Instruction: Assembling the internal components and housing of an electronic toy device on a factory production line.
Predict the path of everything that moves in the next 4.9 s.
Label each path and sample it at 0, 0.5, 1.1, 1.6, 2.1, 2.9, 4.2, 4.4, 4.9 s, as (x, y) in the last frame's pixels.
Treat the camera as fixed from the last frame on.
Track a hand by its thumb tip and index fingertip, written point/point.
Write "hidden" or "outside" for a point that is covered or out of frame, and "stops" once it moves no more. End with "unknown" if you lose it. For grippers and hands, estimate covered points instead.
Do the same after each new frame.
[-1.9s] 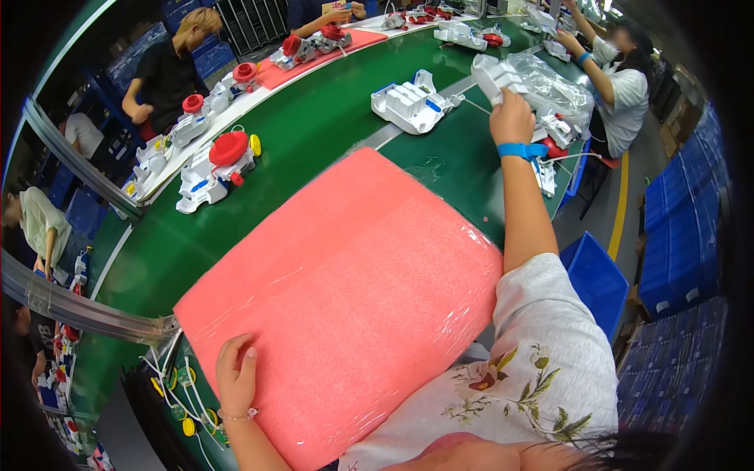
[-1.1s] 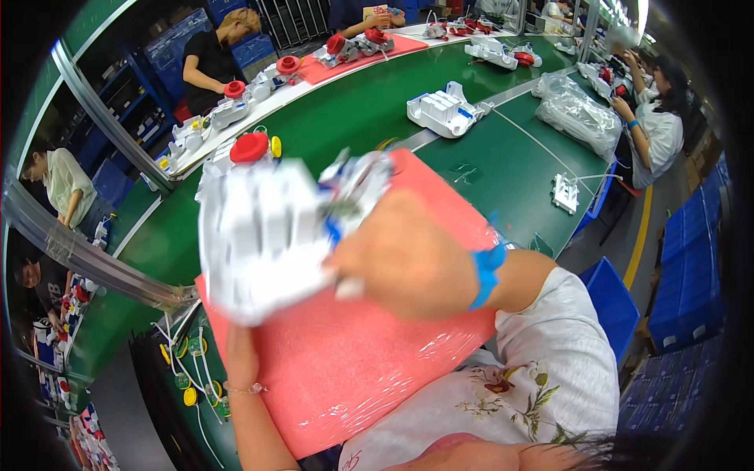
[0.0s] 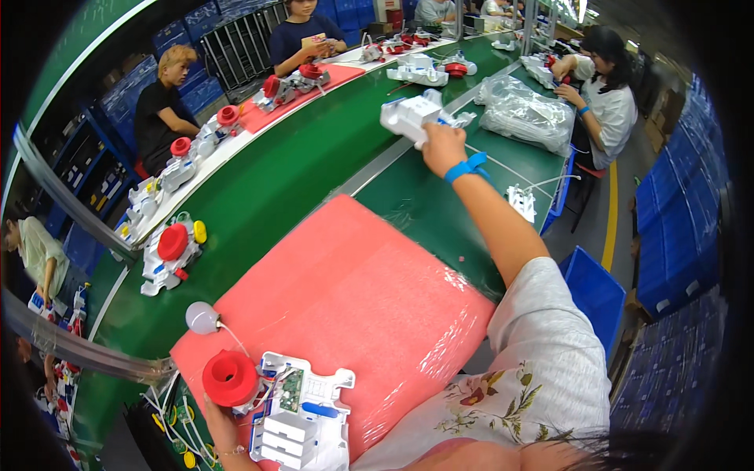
white toy housing wired to red nozzle and bulb: (283, 403) (262, 411) (271, 410) (292, 390) (291, 400) (282, 403) (286, 413) stops
white and blue toy shell half: (419, 117) (520, 77) (511, 90) hidden hidden hidden hidden hidden hidden
left hand: (201, 394)/(214, 378) (191, 404)/(196, 389) (202, 400)/(200, 385) (235, 384)/(212, 364) (251, 387)/(219, 366) (235, 405)/(186, 379) (263, 412)/(192, 378) (269, 413)/(196, 378) (272, 417)/(195, 382)
right hand: (425, 145)/(422, 130) (517, 96)/(516, 91) (519, 103)/(517, 88) (301, 313)/(289, 294) (287, 350)/(267, 345) (284, 357)/(262, 354) (307, 375)/(301, 383) (312, 373)/(300, 376) (310, 362)/(299, 365)

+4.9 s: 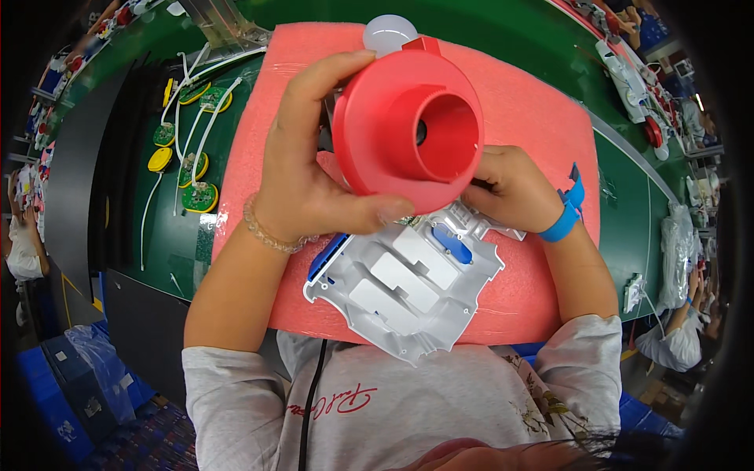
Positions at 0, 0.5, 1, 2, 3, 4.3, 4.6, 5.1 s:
white toy housing wired to red nozzle and bulb: (406, 218) (413, 219) (411, 218) (404, 217) (412, 213) (423, 201) (426, 202) (429, 204)
left hand: (412, 213)/(357, 50) (409, 257)/(373, 63) (409, 260)/(373, 62) (409, 200)/(364, 56) (426, 195)/(373, 57) (431, 184)/(477, 65) (417, 175)/(423, 40) (422, 174)/(427, 39)
right hand: (464, 190)/(451, 179) (466, 198)/(458, 188) (465, 200)/(454, 189) (464, 202)/(453, 191) (460, 221)/(448, 209) (466, 189)/(442, 163) (466, 193)/(439, 177) (469, 189)/(442, 179)

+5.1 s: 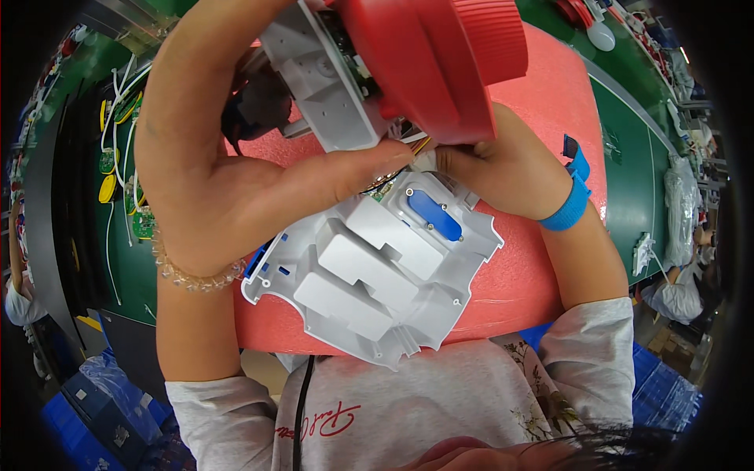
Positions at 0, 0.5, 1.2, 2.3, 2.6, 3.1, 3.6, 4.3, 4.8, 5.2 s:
white toy housing wired to red nozzle and bulb: (389, 194) (385, 196) (402, 199) (401, 203) (401, 204) (405, 206) (382, 189) (333, 142) (342, 143) (349, 144)
white toy housing wired to red nozzle and bulb: (574, 9) (574, 9) (574, 9) (574, 9) (574, 9) (574, 9) (574, 9) outside outside (626, 111)
right hand: (446, 159)/(408, 152) (438, 171)/(415, 157) (442, 161)/(409, 135) (454, 168)/(411, 143) (468, 174)/(413, 152) (429, 174)/(412, 138) (429, 175)/(399, 149) outside outside (640, 138)/(636, 117)

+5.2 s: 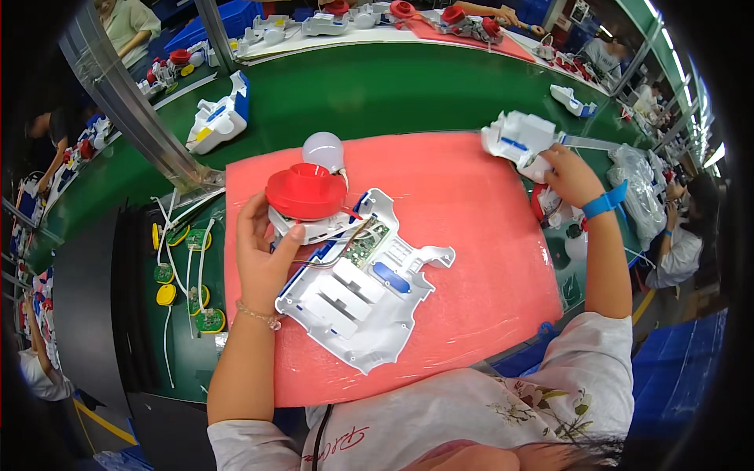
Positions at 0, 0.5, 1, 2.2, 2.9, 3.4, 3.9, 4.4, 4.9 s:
white toy housing wired to red nozzle and bulb: (533, 158) (519, 164) stops
left hand: (300, 228)/(266, 193) (297, 229)/(262, 195) (309, 230)/(265, 190) (340, 233)/(289, 157) unknown
right hand: (550, 170)/(542, 156) (487, 201)/(475, 187) (391, 245)/(383, 239) (394, 238)/(379, 238) (393, 237)/(379, 239) (398, 240)/(383, 240) (407, 255)/(386, 244) (407, 246)/(387, 242) (433, 229)/(407, 226)

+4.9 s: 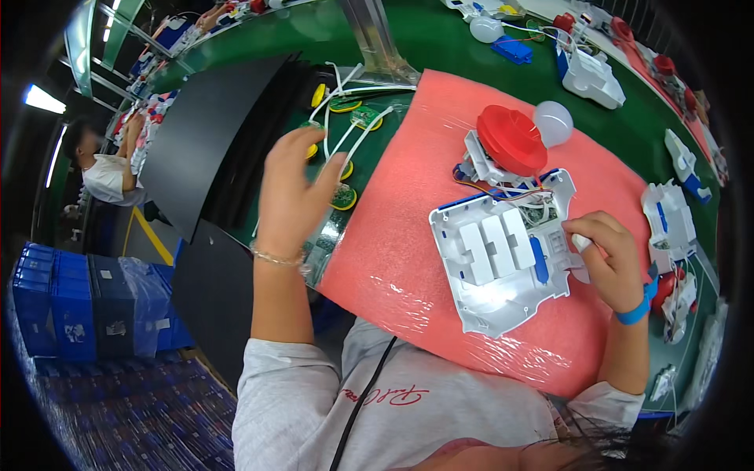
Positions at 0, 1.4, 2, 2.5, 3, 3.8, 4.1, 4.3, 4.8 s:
yellow button with circuit board and white cable: (342, 197) (424, 165) (555, 138) (520, 128) (489, 122) (490, 122) (470, 121) hidden hidden
left hand: (340, 163)/(324, 139) (415, 180)/(428, 179) (543, 159)/(568, 149) (513, 186)/(536, 179) (497, 183)/(521, 175) (496, 181)/(517, 177) (476, 180)/(498, 176) (433, 175)/(447, 169) (429, 164)/(438, 154)
right hand: (586, 243)/(569, 225) (576, 236)/(530, 254) (537, 226)/(524, 221) (529, 225)/(517, 223) (525, 237)/(520, 232) (510, 240)/(506, 232) (545, 233)/(543, 230) (537, 223)/(548, 226) (545, 183)/(542, 180)

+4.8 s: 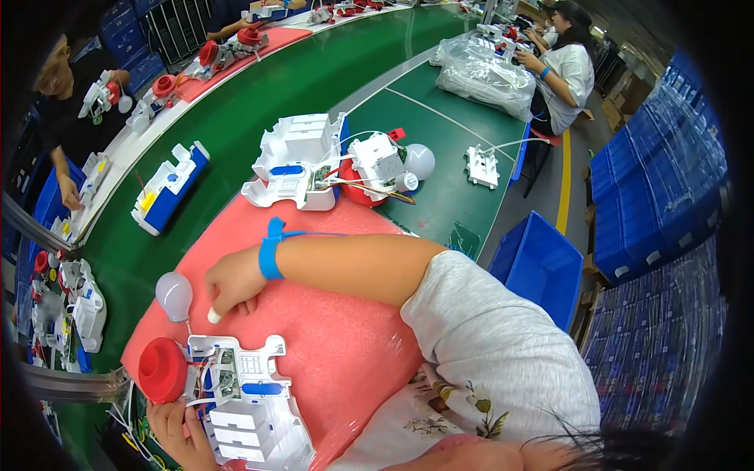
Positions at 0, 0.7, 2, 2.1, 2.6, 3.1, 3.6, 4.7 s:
white toy housing wired to red nozzle and bulb: (230, 389) (233, 391) (252, 413) (253, 416) (236, 416) (113, 274) (137, 151) (112, 254)
left hand: (185, 414)/(180, 404) (183, 412)/(182, 414) (204, 410)/(202, 418) (206, 412)/(203, 419) (177, 425)/(179, 428) (156, 403)/(147, 396) (170, 391)/(161, 384) (183, 386)/(179, 381)
right hand: (216, 325)/(223, 310) (208, 354)/(219, 330) (206, 388)/(206, 353) (208, 392)/(206, 357) (202, 375)/(183, 348) (170, 141)/(166, 140) (170, 97)/(196, 82) (276, 225)/(271, 184)

